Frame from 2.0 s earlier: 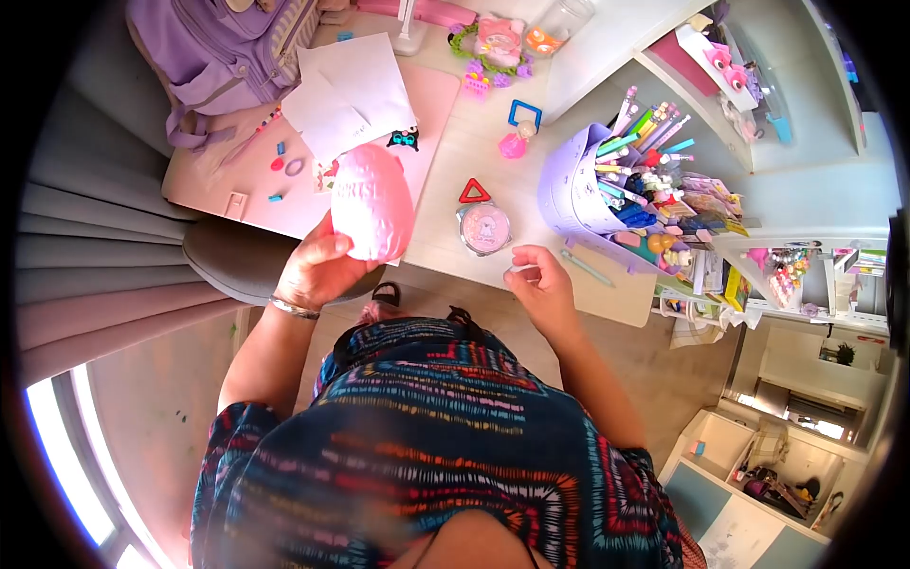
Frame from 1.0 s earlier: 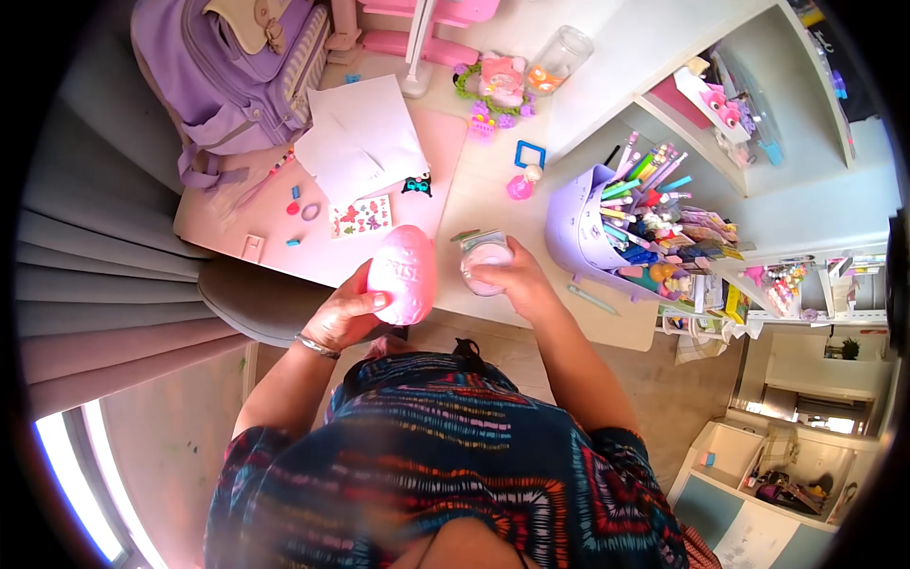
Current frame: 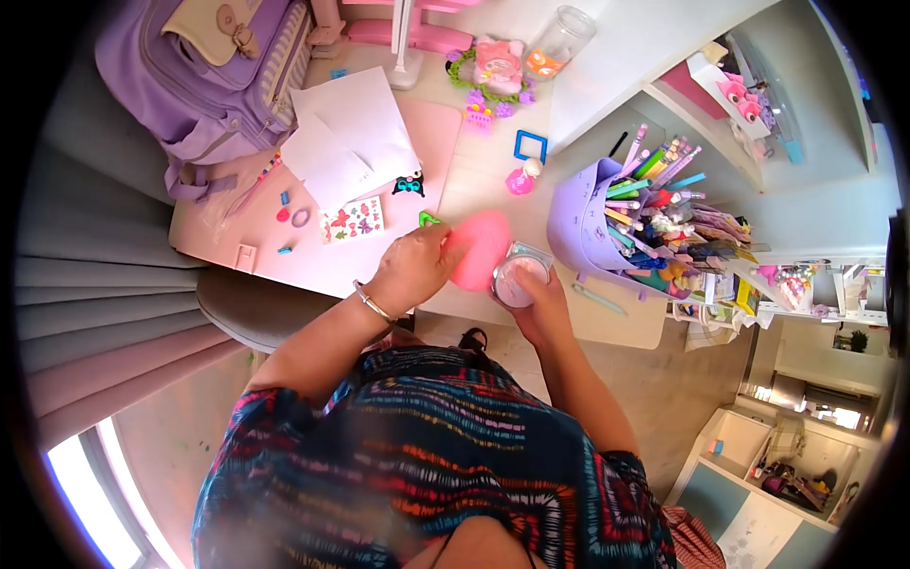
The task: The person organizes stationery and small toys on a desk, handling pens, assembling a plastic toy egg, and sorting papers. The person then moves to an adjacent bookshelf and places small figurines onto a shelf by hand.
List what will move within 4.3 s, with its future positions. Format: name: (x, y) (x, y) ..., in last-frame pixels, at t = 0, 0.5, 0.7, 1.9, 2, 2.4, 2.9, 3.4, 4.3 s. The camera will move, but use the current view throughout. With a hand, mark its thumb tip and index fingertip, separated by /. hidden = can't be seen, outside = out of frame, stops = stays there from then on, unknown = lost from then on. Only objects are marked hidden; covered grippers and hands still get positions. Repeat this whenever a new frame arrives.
round pink and silver compact: (522, 276) (515, 271) (515, 267) (544, 268) (536, 276) (536, 299) (545, 295) (536, 278) (691, 420)
red and green triangle tile: (428, 219) (428, 219) (440, 211) (541, 284) (535, 284) (529, 314) (535, 309) (545, 293) (669, 410)
blue square tile: (530, 145) (530, 145) (530, 145) (530, 145) (530, 145) (533, 147) (523, 98) (518, 281) (666, 412)
left hand: (461, 246)/(447, 244) (423, 228)/(426, 221) (425, 218)/(426, 215) (528, 282)/(555, 274) (529, 251)/(552, 239) (526, 137)/(529, 130) (520, 90)/(519, 74) (511, 279)/(506, 274) (665, 421)/(662, 416)
right hand: (519, 270)/(521, 251) (509, 272)/(518, 247) (510, 273)/(517, 244) (550, 271)/(532, 252) (546, 280)/(532, 258) (541, 305)/(534, 279) (551, 300)/(540, 282) (559, 277)/(533, 261) (695, 423)/(685, 404)

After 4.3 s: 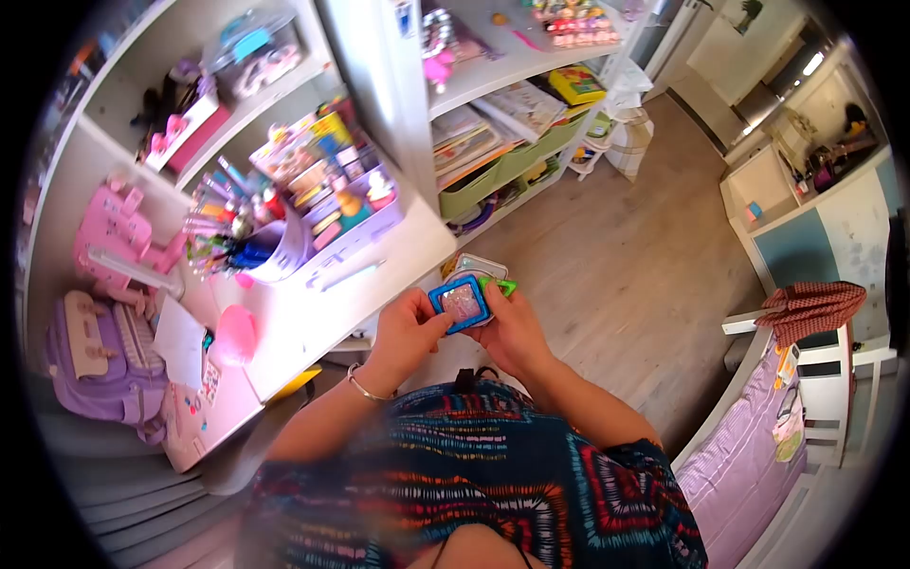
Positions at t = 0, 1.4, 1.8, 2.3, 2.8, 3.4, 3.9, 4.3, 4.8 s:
blue square tile: (459, 303) (487, 22) (473, 21) (459, 19) (469, 23) (464, 22) (462, 21) hidden hidden
left hand: (449, 316)/(431, 318) (479, 163)/(479, 168) (472, 169)/(473, 175) (469, 159)/(465, 172) (463, 166)/(462, 173) (476, 158)/(473, 163) (488, 168)/(483, 179) (451, 224)/(447, 235) (301, 404)/(307, 409)
right hand: (494, 280)/(472, 273) (490, 4)/(486, 7) outside (451, 16)/(453, 7) (443, 14)/(446, 3) (461, 15)/(462, 0) (466, 25)/(461, 13) (503, 17)/(503, 4) (423, 217)/(420, 214)

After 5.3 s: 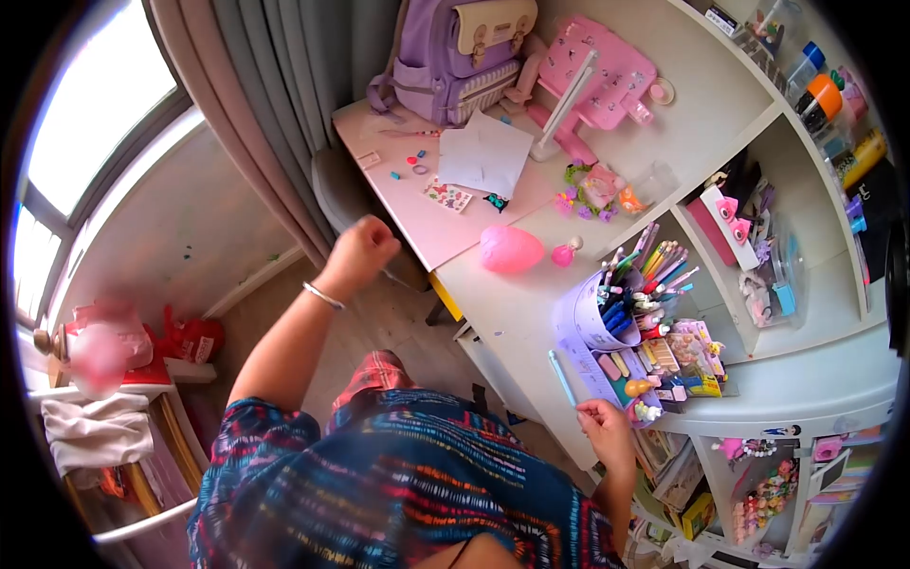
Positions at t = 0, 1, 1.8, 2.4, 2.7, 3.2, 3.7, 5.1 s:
beaded pen in clear wrapper: (408, 132) (408, 132) (460, 134) (466, 280) (482, 308) (603, 396) (665, 495) (678, 476)
left hand: (395, 245)/(386, 240) (385, 118)/(380, 112) (397, 89)/(407, 70) (481, 227)/(487, 218) (504, 263)/(515, 257) (509, 265)/(541, 245) (547, 336)/(573, 338) (628, 428)/(663, 411)
right hand: (581, 418)/(581, 410) (502, 328)/(511, 322) (561, 325)/(578, 308) (505, 338)/(534, 291) (505, 342)/(509, 337) (601, 409)/(604, 401) (677, 475)/(689, 471) (690, 460)/(702, 459)

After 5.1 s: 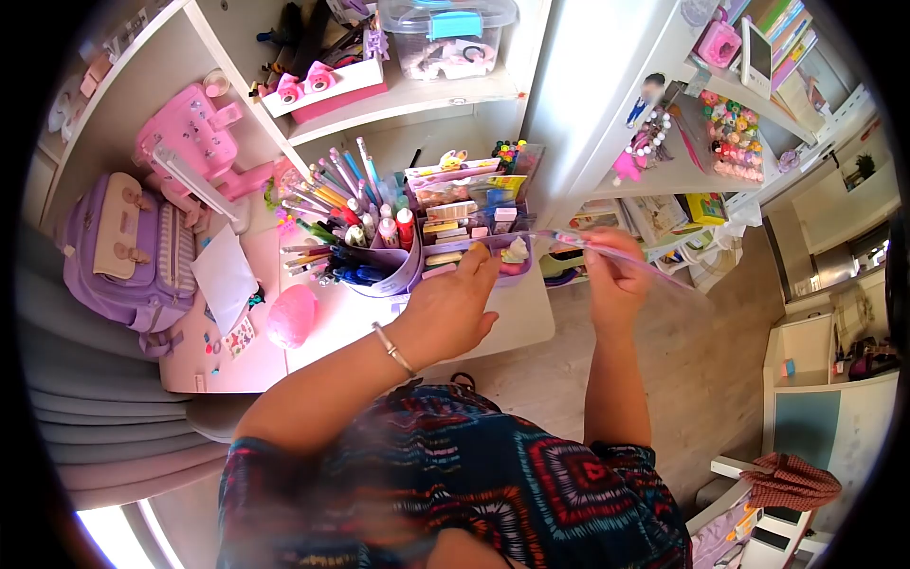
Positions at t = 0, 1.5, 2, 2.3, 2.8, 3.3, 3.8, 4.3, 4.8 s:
beaded pen in clear wrapper: (614, 255) (582, 238) (558, 206) (559, 205) (573, 218) (559, 235) (562, 227) (545, 219) (550, 222)
left hand: (490, 314)/(496, 262) (481, 267)/(488, 241) (492, 326)/(492, 314) (492, 326)/(489, 302) (489, 299)/(496, 261) (496, 312)/(491, 259) (478, 303)/(463, 251) (461, 286)/(449, 256) (464, 266)/(446, 251)
right hand: (586, 252)/(595, 239) (550, 236)/(553, 231) (528, 219)/(532, 210) (530, 216)/(532, 208) (546, 227)/(549, 217) (531, 240)/(533, 235) (533, 236)/(538, 229) (513, 225)/(517, 216) (517, 227)/(524, 219)

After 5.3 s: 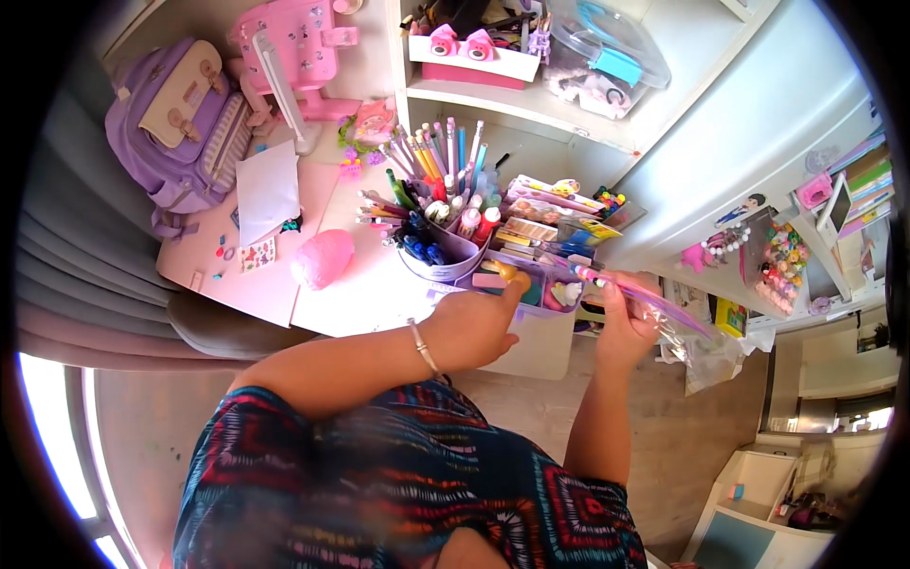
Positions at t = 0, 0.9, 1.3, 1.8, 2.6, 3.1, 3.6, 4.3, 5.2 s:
beaded pen in clear wrapper: (634, 294) (519, 279) (491, 231) (475, 227) (457, 221) stops
large white paper sheet: (267, 191) (267, 191) (267, 191) (267, 191) (267, 191) (256, 178) (215, 152) (259, 199) (259, 199)
small white paper sheet: hidden hidden hidden hidden hidden hidden hidden (259, 196) (291, 222)
left hand: (511, 339)/(512, 292) (387, 301)/(382, 290) (371, 311)/(367, 300) (345, 323)/(343, 310) (271, 276)/(259, 250) (249, 224)/(249, 217) (201, 192)/(206, 181) (232, 213)/(228, 193) (252, 211)/(239, 194)
right hand: (605, 286)/(618, 280) (492, 264)/(501, 257) (464, 250)/(471, 236) (474, 251)/(475, 247) (484, 293)/(495, 271) (473, 304)/(478, 287) (466, 315)/(469, 301) (459, 324)/(463, 315) (445, 321)/(446, 312)

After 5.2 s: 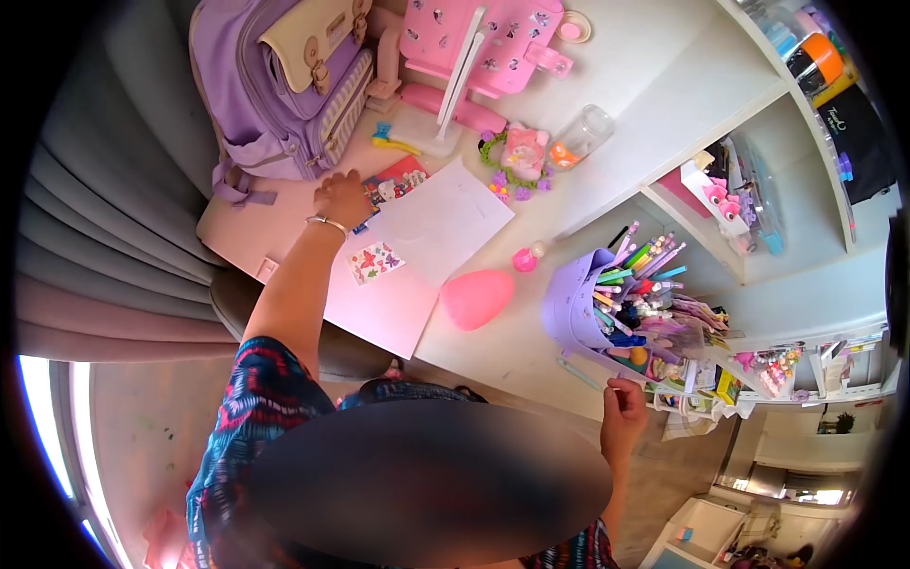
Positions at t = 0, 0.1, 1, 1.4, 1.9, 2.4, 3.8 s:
red and blue Hello Kitty packet: (390, 188) (388, 187) (409, 142) (447, 146) (494, 162) (508, 167) (431, 193)
left hand: (369, 206)/(351, 179) (364, 209)/(347, 182) (371, 171)/(381, 157) (406, 184)/(412, 163) (443, 198)/(446, 179) (448, 188)/(457, 186) (382, 196)/(389, 209)

